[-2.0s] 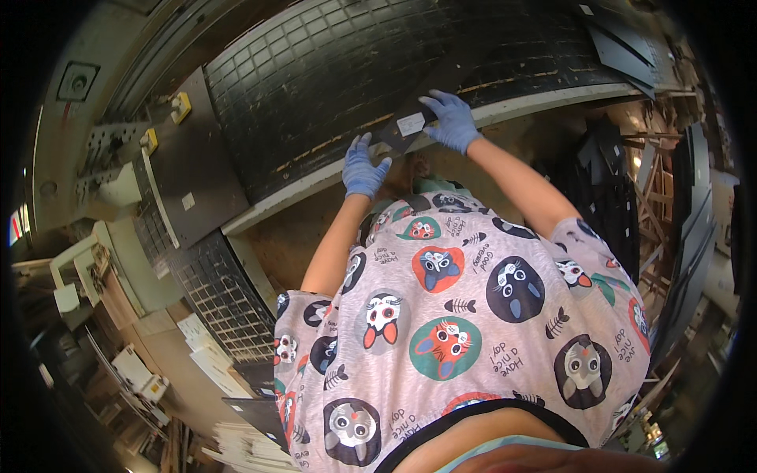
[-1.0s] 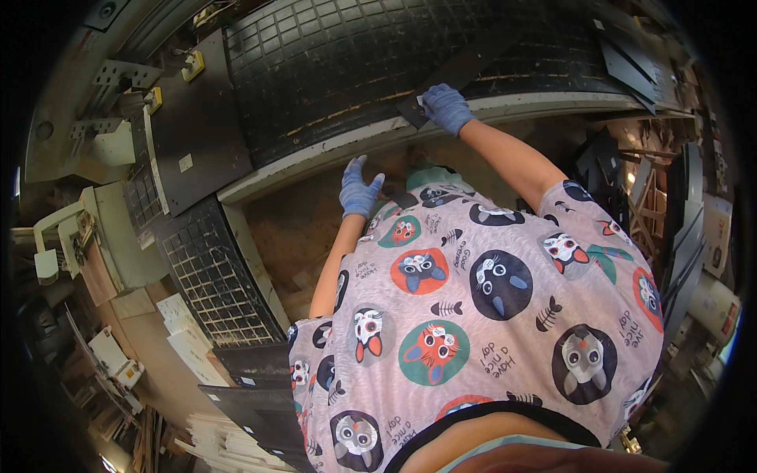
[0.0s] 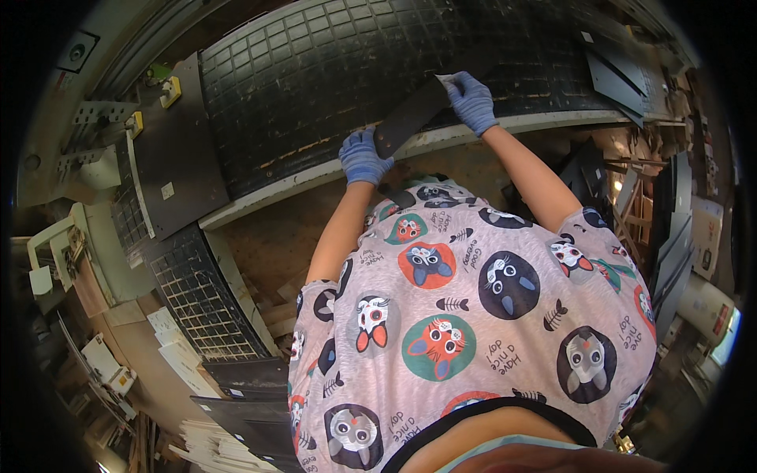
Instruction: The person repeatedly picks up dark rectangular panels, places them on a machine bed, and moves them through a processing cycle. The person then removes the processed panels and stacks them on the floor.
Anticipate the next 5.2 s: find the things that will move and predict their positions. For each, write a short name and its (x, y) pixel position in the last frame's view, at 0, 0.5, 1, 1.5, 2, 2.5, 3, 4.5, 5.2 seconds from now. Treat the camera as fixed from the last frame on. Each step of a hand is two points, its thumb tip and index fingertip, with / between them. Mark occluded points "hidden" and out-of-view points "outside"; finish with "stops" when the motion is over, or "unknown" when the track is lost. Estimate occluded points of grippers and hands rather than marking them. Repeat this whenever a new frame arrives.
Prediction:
short narrow dark panel: (435, 97) (426, 99) (423, 107) (405, 169) (461, 101) (479, 85) (472, 37) (497, 45) (497, 45)
large wide dark panel: (180, 151) (180, 151) (180, 151) (180, 151) (180, 151) (180, 151) (180, 151) (167, 150) (205, 166)
small white label sticker: (446, 82) (421, 107) (430, 119) (449, 84) (461, 62) (469, 47) (461, 11) outside outside
left hand: (388, 158)/(370, 127) (386, 152)/(365, 122) (369, 158)/(366, 125) (300, 146)/(298, 134) (336, 165)/(320, 142) (331, 181)/(310, 163) (334, 191)/(311, 175) (237, 191)/(208, 191) (236, 269)/(219, 255)
right hand: (445, 87)/(448, 87) (418, 117)/(423, 94) (422, 110)/(407, 76) (442, 207)/(419, 165) (487, 154)/(492, 123) (472, 99)/(488, 78) (463, 53)/(472, 34) (401, 154)/(386, 121) (389, 159)/(384, 120)

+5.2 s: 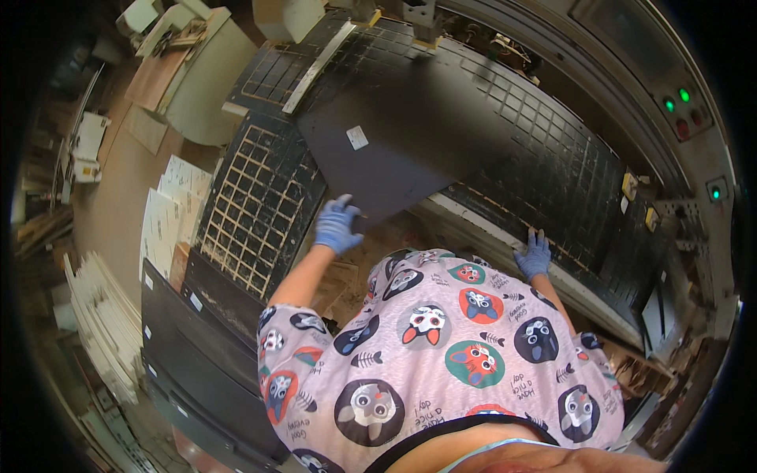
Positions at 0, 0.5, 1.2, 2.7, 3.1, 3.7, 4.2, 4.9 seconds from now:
short narrow dark panel: (615, 231) (615, 231) (615, 231) (615, 231) (615, 231) (615, 231) (615, 231) (569, 226)
large wide dark panel: (402, 136) (411, 138) (425, 74) (462, 65) stops
medium dark rectangular panel: (669, 296) (669, 296) (669, 296) (669, 296) (669, 296) (664, 267) (662, 270) (688, 291)
small white label sticker: (623, 205) (623, 205) (623, 205) (623, 205) (623, 205) (623, 205) (623, 205) (600, 370)
left hand: (357, 229)/(355, 206) (398, 208)/(411, 178) (410, 120)/(420, 93) (520, 211)/(533, 192) (569, 223)/(581, 206) (626, 225)/(615, 213) (631, 256)/(627, 258) (599, 192)/(595, 203)
right hand: (516, 254)/(533, 228) (514, 253)/(531, 231) (512, 254)/(533, 232) (513, 307)/(521, 303) (492, 331)/(495, 335) (463, 327)/(458, 333) (520, 307)/(524, 316) (548, 251)/(567, 240)

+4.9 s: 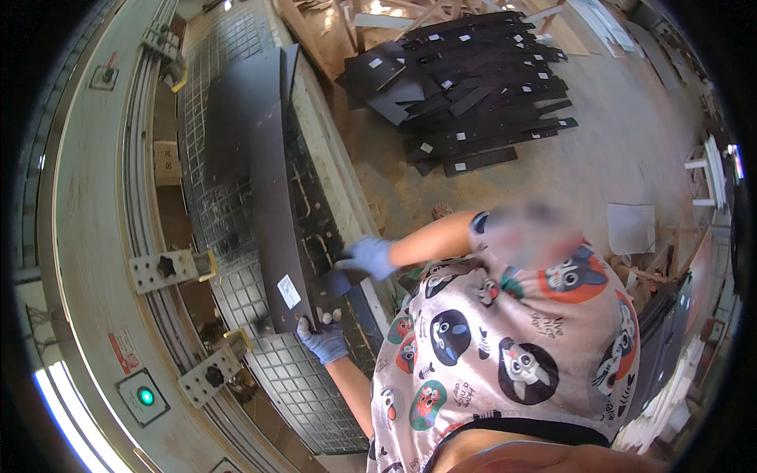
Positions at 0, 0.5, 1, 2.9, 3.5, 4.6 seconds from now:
short narrow dark panel: (335, 281) (519, 63) hidden hidden hidden hidden
medium dark rectangular panel: (276, 219) (352, 90) (318, 261) (231, 336) (228, 331) (217, 337)
small white label sticker: (432, 135) (520, 49) hidden hidden hidden hidden
left hand: (296, 318)/(305, 308) (332, 295)/(344, 284) (419, 311)/(425, 297) (308, 294)/(321, 275) (301, 289)/(315, 268) (323, 307)/(289, 300)
right hand: (375, 274)/(343, 264) (512, 127)/(523, 119) (420, 111)/(417, 105) (398, 192)/(395, 180) (385, 203)/(384, 193) (269, 306)/(249, 292)

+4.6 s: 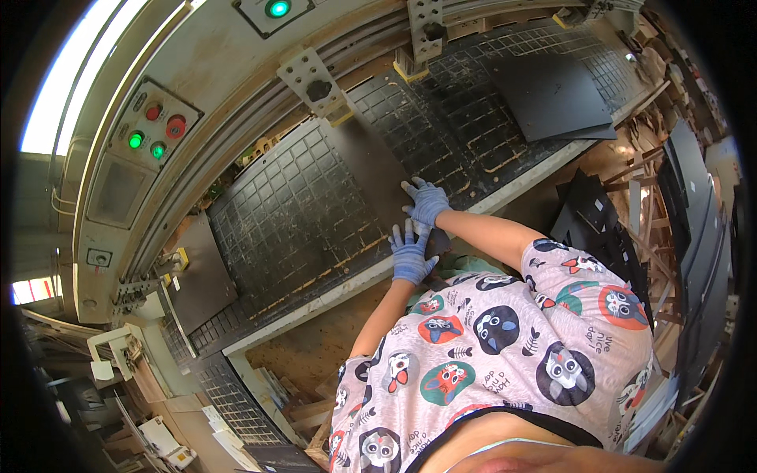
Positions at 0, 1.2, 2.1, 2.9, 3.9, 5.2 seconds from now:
medium dark rectangular panel: (381, 177) (373, 209) (372, 204) (375, 206) (300, 144) (300, 144)
left hand: (435, 260)/(427, 227) (419, 286)/(429, 267) (420, 268)/(416, 242) (277, 8)/(263, 0) (397, 399)/(395, 402) (277, 352)/(277, 347)
right hand: (406, 209)/(406, 182) (364, 175)/(365, 152) (360, 168)/(361, 144) (363, 168)/(369, 147) (346, 193)/(337, 178) (328, 281)/(326, 276)

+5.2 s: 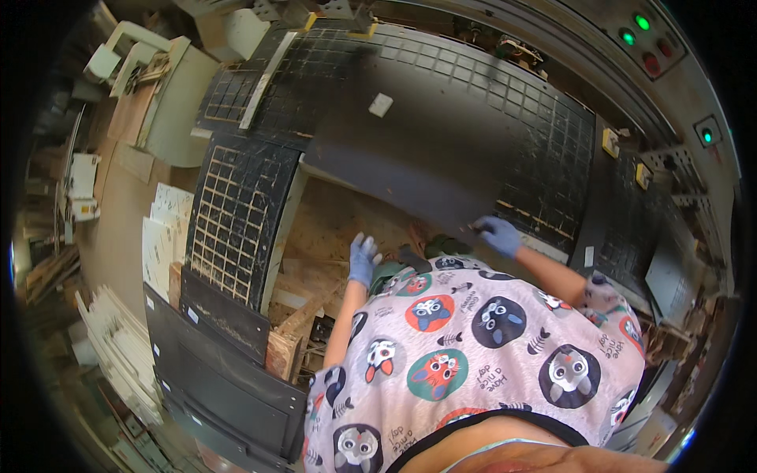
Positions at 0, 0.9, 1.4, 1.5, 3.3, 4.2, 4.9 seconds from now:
large wide dark panel: (408, 142) (513, 286) (559, 330) (560, 344) (614, 427) hidden hidden
medium dark rectangular panel: (597, 207) (597, 207) (597, 207) (597, 207) (597, 207) (582, 170) (537, 218)
left hand: (366, 240)/(361, 233) (406, 264)/(418, 246) (476, 234)/(486, 239) (528, 242)/(530, 248) (376, 249)/(374, 238) (363, 242)/(361, 231) (431, 188)/(433, 185)
right hand: (484, 230)/(481, 224) (542, 355)/(546, 334) (528, 392)/(531, 384) (540, 400)/(545, 388) (564, 333)/(564, 324) (540, 221)/(539, 219) (620, 206)/(632, 204)

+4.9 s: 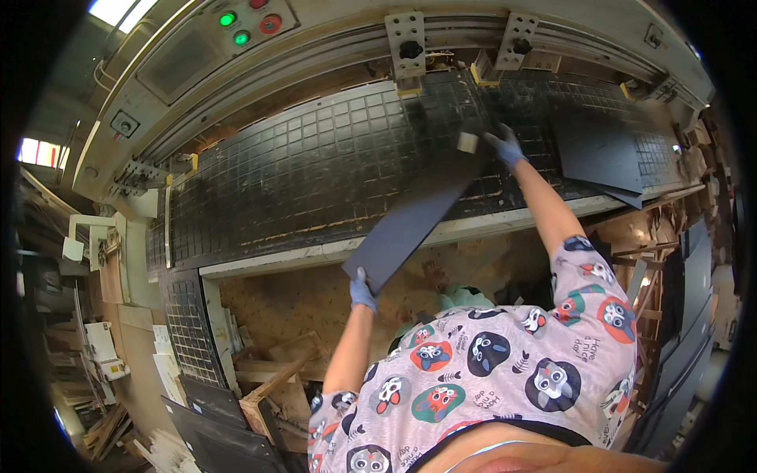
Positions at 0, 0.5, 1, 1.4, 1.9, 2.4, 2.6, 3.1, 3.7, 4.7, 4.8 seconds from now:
medium dark rectangular panel: (420, 213) (406, 190) (406, 187) (402, 184) (393, 201) stops
long dark panel: (215, 428) (215, 428) (215, 428) (215, 428) (215, 428) (215, 428) (215, 428) (183, 445) (227, 416) (196, 309) (200, 318)
left hand: (351, 273)/(353, 272) (421, 270)/(425, 274) (422, 264)/(425, 268) (414, 263)/(417, 268) (391, 271)/(398, 280) (311, 358)/(315, 356) (271, 417)/(279, 413) (243, 450)/(243, 445) outside (210, 392)/(192, 391) (225, 385)/(201, 376)
right hand: (463, 142)/(472, 132) (405, 153)/(411, 133) (405, 144)/(410, 124) (401, 156)/(409, 138) (349, 36)/(347, 29) (424, 30)/(422, 18) (393, 94)/(386, 85) (261, 358)/(256, 351) (217, 390)/(221, 412) (228, 272)/(228, 262) (236, 250)/(236, 238)

